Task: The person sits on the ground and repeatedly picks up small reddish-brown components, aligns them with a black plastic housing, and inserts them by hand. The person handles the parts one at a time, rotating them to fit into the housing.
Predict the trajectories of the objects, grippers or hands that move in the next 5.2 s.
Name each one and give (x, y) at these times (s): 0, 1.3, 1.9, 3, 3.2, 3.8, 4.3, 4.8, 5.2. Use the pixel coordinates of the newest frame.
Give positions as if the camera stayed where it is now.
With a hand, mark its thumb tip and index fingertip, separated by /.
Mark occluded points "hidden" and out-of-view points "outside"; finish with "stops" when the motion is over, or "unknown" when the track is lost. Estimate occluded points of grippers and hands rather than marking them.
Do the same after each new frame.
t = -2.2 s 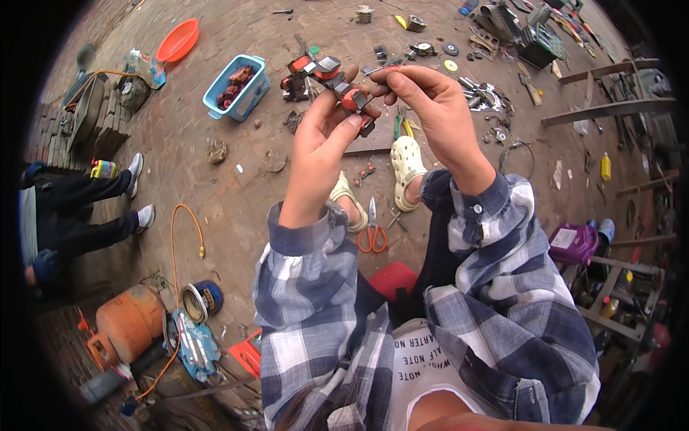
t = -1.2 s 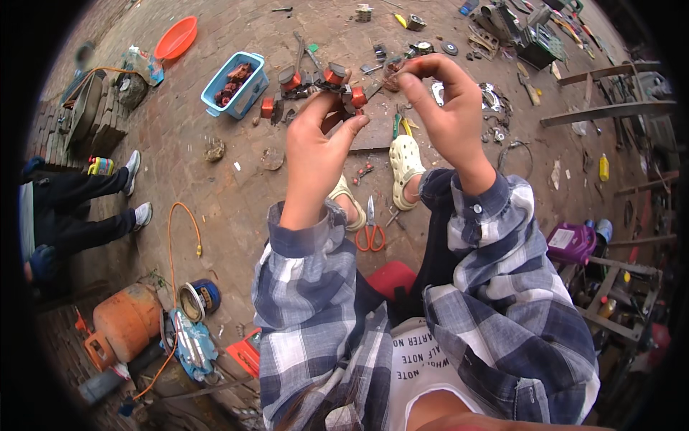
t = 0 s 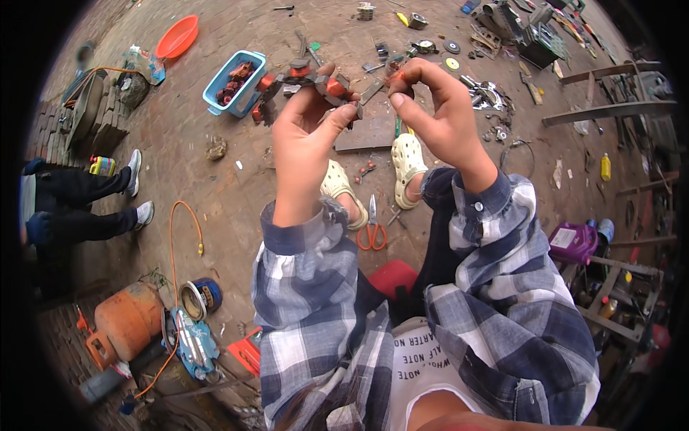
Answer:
dark motor stator with copper coils: (306, 84) (330, 94) (318, 96) (339, 106) (340, 106) (257, 86) (261, 88) (327, 95) (302, 91)
small coil of thin copper wire: (399, 79) (391, 77) (373, 90) (440, 43) (442, 43) (398, 97) (398, 121) (452, 44) (401, 57)
left hand: (353, 107)/(334, 70) (338, 103)/(346, 85) (365, 132)/(357, 106) (344, 140)/(362, 106) (366, 157)/(363, 138) (259, 90)/(259, 71) (283, 88)/(278, 76) (375, 117)/(363, 103) (351, 104)/(334, 84)
right hand: (394, 100)/(397, 88) (390, 95)/(393, 83) (370, 113)/(375, 100) (462, 46)/(438, 40) (458, 50)/(435, 44) (396, 107)/(394, 109) (419, 134)/(400, 141) (471, 41)/(461, 31) (402, 71)/(404, 67)

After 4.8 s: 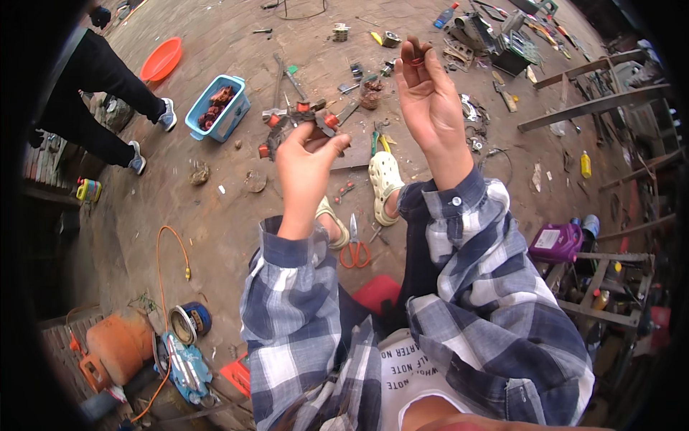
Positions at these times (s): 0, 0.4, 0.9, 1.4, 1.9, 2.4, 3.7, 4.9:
dark motor stator with copper coils: (299, 119) (275, 116) (266, 115) (316, 131) (283, 117) (321, 123) (293, 118) (305, 121)
small coil of thin copper wire: (416, 60) (367, 78) (339, 147) (395, 83) (377, 167) (410, 50) (396, 78) (374, 80)
left hand: (345, 138)/(334, 125) (321, 127)/(305, 108) (315, 128)/(297, 105) (324, 162)/(335, 128) (295, 121)/(297, 107) (352, 156)/(346, 123) (300, 129)/(307, 105) (341, 157)/(330, 143)
right hand: (434, 55)/(423, 47) (369, 91)/(370, 86) (346, 153)/(339, 146) (412, 85)/(392, 97) (393, 170)/(376, 178) (425, 52)/(409, 44) (429, 68)/(413, 81) (425, 58)/(379, 81)

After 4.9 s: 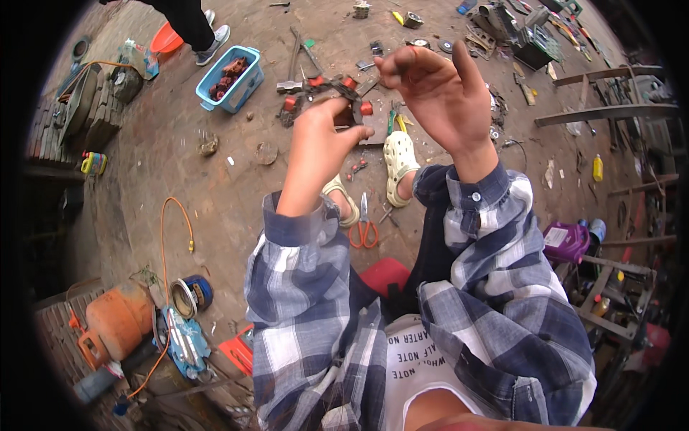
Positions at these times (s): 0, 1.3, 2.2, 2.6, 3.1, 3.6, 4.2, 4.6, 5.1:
dark motor stator with copper coils: (327, 93) (320, 82) (281, 84) (312, 94) (276, 81) (293, 92) (323, 107) (262, 79) (281, 92)
small coil of thin copper wire: (409, 56) (470, 13) (475, 83) (410, 39) (422, 104) (437, 167) (512, 38) (554, 118) (558, 125)
left hand: (363, 133)/(352, 118) (343, 110)/(338, 76) (274, 89)/(287, 68) (332, 143)/(333, 123) (282, 87)/(284, 67) (333, 118)/(320, 110) (348, 163)/(347, 138) (257, 87)/(267, 63) (321, 114)/(310, 103)
right hand: (463, 40)/(416, 56) (479, 43)/(469, 5) (512, 79)/(481, 110) (392, 81)/(399, 42) (416, 79)/(438, 119) (488, 189)/(443, 170) (571, 60)/(530, 43) (587, 86)/(571, 126) (583, 85)/(569, 131)

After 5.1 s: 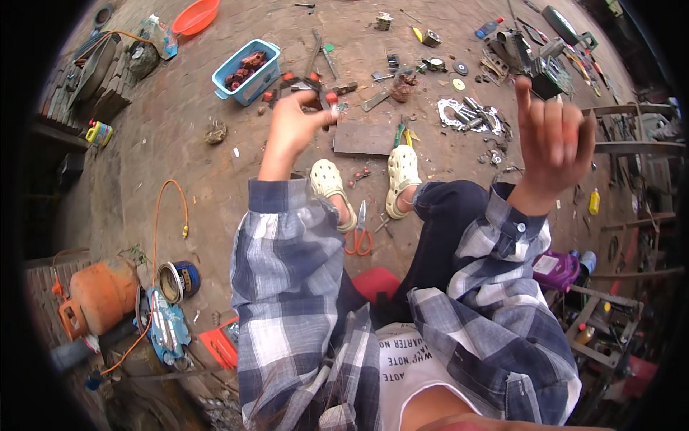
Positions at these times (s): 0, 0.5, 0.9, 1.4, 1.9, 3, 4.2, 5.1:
dark motor stator with copper coils: (301, 88) (274, 72) (304, 83) (303, 84) (263, 77) (342, 92) (340, 92) (332, 85)
small coil of thin copper wire: (562, 151) (554, 92) (567, 260) (601, 84) (455, 166) (410, 106) (438, 169) (455, 141)
left hand: (337, 115)/(328, 103) (298, 82)/(295, 69) (321, 69)/(315, 51) (314, 99)/(317, 77) (271, 91)/(275, 70) (366, 138)/(370, 104) (355, 108)/(359, 89) (373, 112)/(365, 97)
right hand: (589, 117)/(571, 158) (586, 97)/(580, 88) (594, 275)/(567, 277) (629, 135)/(621, 88) (463, 173)/(452, 169) (405, 118)/(413, 111) (436, 163)/(434, 172) (468, 123)/(452, 148)

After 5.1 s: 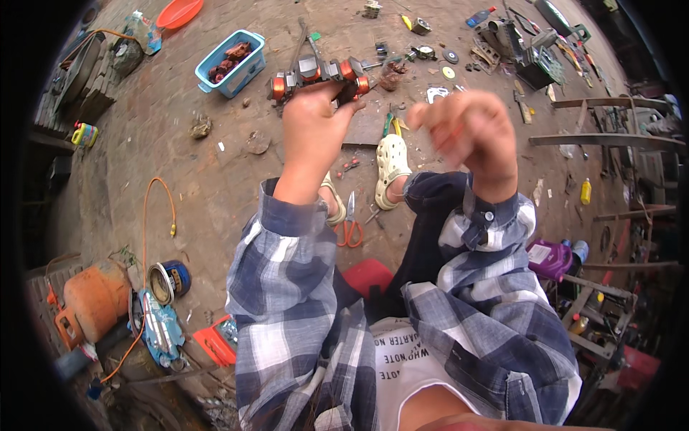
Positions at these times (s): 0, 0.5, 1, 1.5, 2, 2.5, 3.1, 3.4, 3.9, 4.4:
dark motor stator with copper coils: (319, 75) (336, 77) (354, 91) (317, 78) (338, 96) (307, 79) (333, 85) (334, 89) (331, 80) (320, 79)
small coil of thin copper wire: (452, 135) (516, 79) (569, 93) (511, 265) (562, 62) (447, 153) (413, 95) (416, 98) (465, 85) (431, 182)
left hand: (362, 103)/(354, 87) (379, 107)/(375, 88) (368, 149)/(383, 109) (327, 86)/(334, 69) (349, 158)/(365, 122) (331, 121)/(334, 79) (351, 139)/(364, 101) (356, 139)/(362, 114) (343, 99)/(351, 73) (330, 88)/(335, 74)
right hand: (467, 115)/(448, 141) (542, 69)/(543, 113) (588, 94)/(587, 117) (543, 282)/(524, 264) (590, 85)/(577, 51) (442, 161)/(450, 161) (414, 110)/(416, 97) (413, 84)/(411, 101) (475, 65)/(470, 91) (446, 181)/(444, 191)

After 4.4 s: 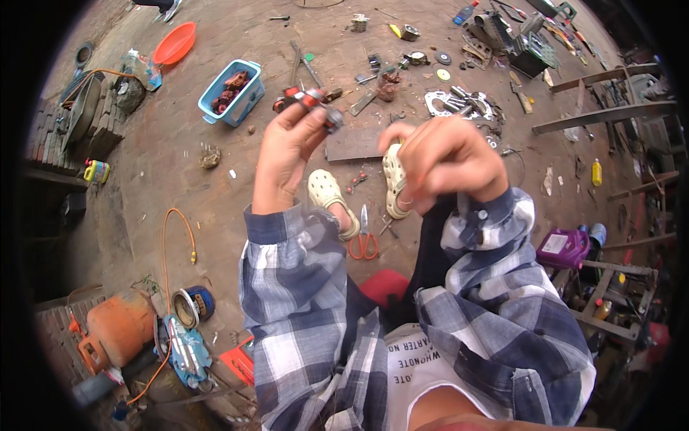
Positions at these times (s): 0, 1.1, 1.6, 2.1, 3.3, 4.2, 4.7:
dark motor stator with copper coils: (310, 103) (326, 106) (325, 99) (319, 102) (321, 121) (305, 100) (329, 106)
small coil of thin copper wire: (418, 189) (419, 78) (444, 114) (424, 144) (465, 34) (373, 96) (390, 116)
left hand: (320, 110)/(324, 96) (354, 144)/(354, 113) (333, 109)/(340, 91) (314, 104)/(328, 92) (342, 165)/(343, 146) (341, 126)/(336, 108) (338, 118)/(344, 103)
right hand: (430, 186)/(434, 195) (450, 61)/(417, 73) (460, 78)/(459, 125) (417, 141)/(435, 154) (478, 50)/(460, 26) (379, 110)/(375, 98) (388, 104)/(390, 122)

